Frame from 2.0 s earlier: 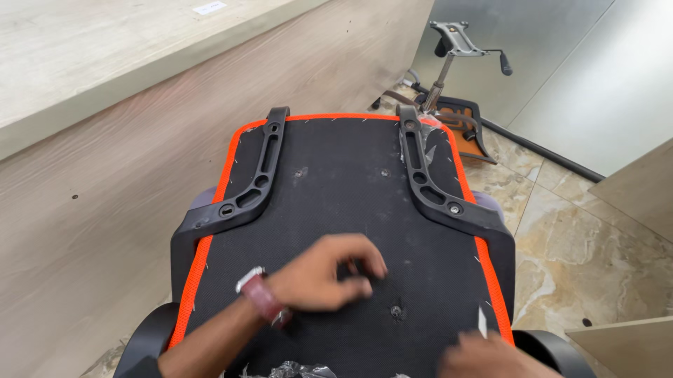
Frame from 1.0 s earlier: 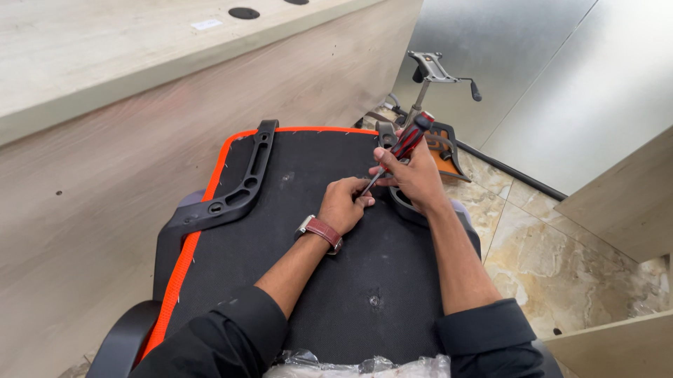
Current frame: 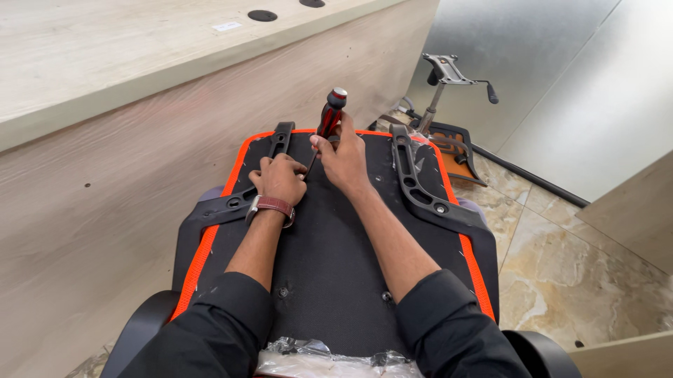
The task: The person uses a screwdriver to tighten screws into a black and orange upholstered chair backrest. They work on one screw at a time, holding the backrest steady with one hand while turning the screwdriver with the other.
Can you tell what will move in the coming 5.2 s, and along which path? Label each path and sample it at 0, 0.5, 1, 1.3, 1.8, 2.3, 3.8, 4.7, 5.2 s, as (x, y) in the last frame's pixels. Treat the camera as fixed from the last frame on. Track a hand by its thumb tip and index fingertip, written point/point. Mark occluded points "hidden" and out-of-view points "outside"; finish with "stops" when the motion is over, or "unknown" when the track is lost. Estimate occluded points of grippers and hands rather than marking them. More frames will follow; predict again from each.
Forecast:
red and black screwdriver: (328, 124) (336, 115) (323, 117) (314, 111) (314, 112) (318, 117) (317, 117) (316, 118) (309, 121)
left hand: (300, 181)/(306, 174) (302, 175)/(301, 170) (300, 173)/(300, 170) (301, 172)/(300, 170) (306, 171)/(301, 170) (305, 173)/(298, 171) (306, 170)/(301, 169) (303, 171)/(303, 166) (304, 166)/(301, 167)
right hand: (315, 137)/(333, 111) (322, 126)/(340, 101) (312, 130)/(334, 94) (299, 128)/(326, 93) (305, 130)/(307, 121) (297, 134)/(316, 123) (302, 135)/(313, 123) (297, 138)/(309, 125) (297, 140)/(305, 126)

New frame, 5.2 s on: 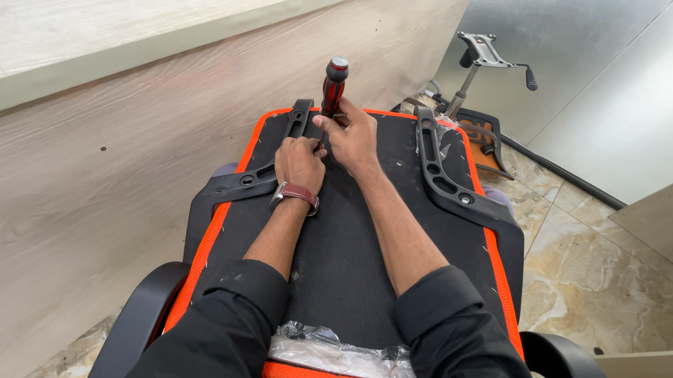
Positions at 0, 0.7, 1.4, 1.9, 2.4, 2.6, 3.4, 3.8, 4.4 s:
red and black screwdriver: (330, 99) (330, 101) (326, 101) (332, 98) (331, 104) (328, 103) (346, 99) (346, 100) (335, 100)
right hand: (316, 118)/(325, 104) (315, 123)/(326, 110) (310, 122)/(324, 107) (314, 119)/(326, 107) (310, 122)/(323, 105) (314, 125)/(321, 111) (326, 117)/(338, 102) (326, 119)/(339, 103) (315, 120)/(333, 107)

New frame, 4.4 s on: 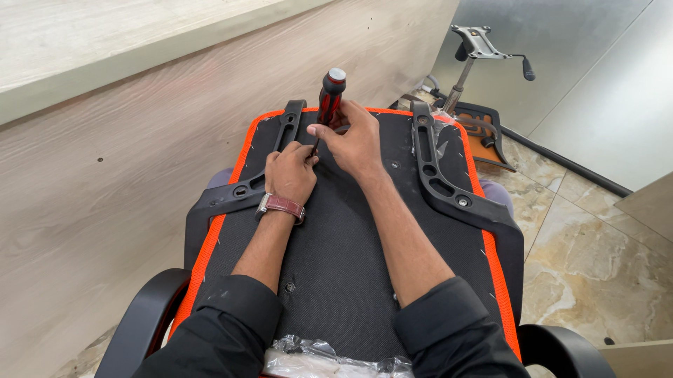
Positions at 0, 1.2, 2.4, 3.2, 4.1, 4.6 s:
right hand: (308, 128)/(325, 113) (313, 128)/(321, 106) (312, 126)/(327, 112) (315, 125)/(321, 105) (315, 132)/(314, 108) (318, 127)/(323, 99)

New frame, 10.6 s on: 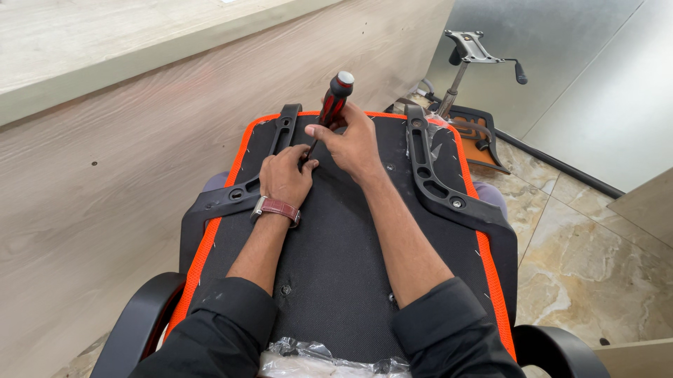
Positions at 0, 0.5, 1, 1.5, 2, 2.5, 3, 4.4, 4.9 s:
red and black screwdriver: (331, 108) (324, 104) (324, 105) (318, 105) (323, 103) (323, 99) (317, 103) (329, 104) (322, 102)

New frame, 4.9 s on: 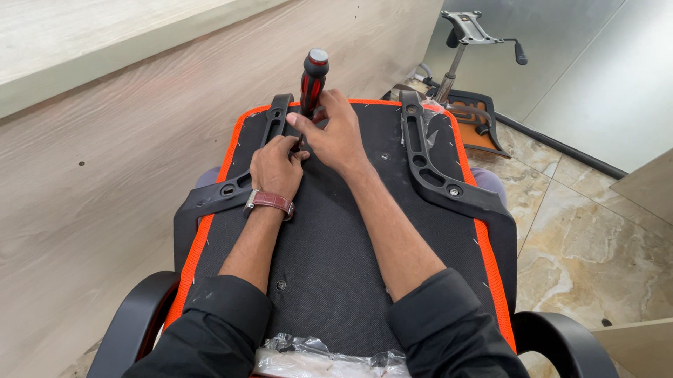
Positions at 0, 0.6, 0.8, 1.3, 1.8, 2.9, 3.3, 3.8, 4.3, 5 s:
right hand: (292, 118)/(307, 102) (297, 117)/(310, 95) (302, 117)/(307, 92) (300, 116)/(308, 87) (301, 113)/(307, 86) (299, 115)/(307, 93) (303, 114)/(308, 89) (297, 116)/(305, 93) (298, 114)/(307, 92) (290, 116)/(302, 96)

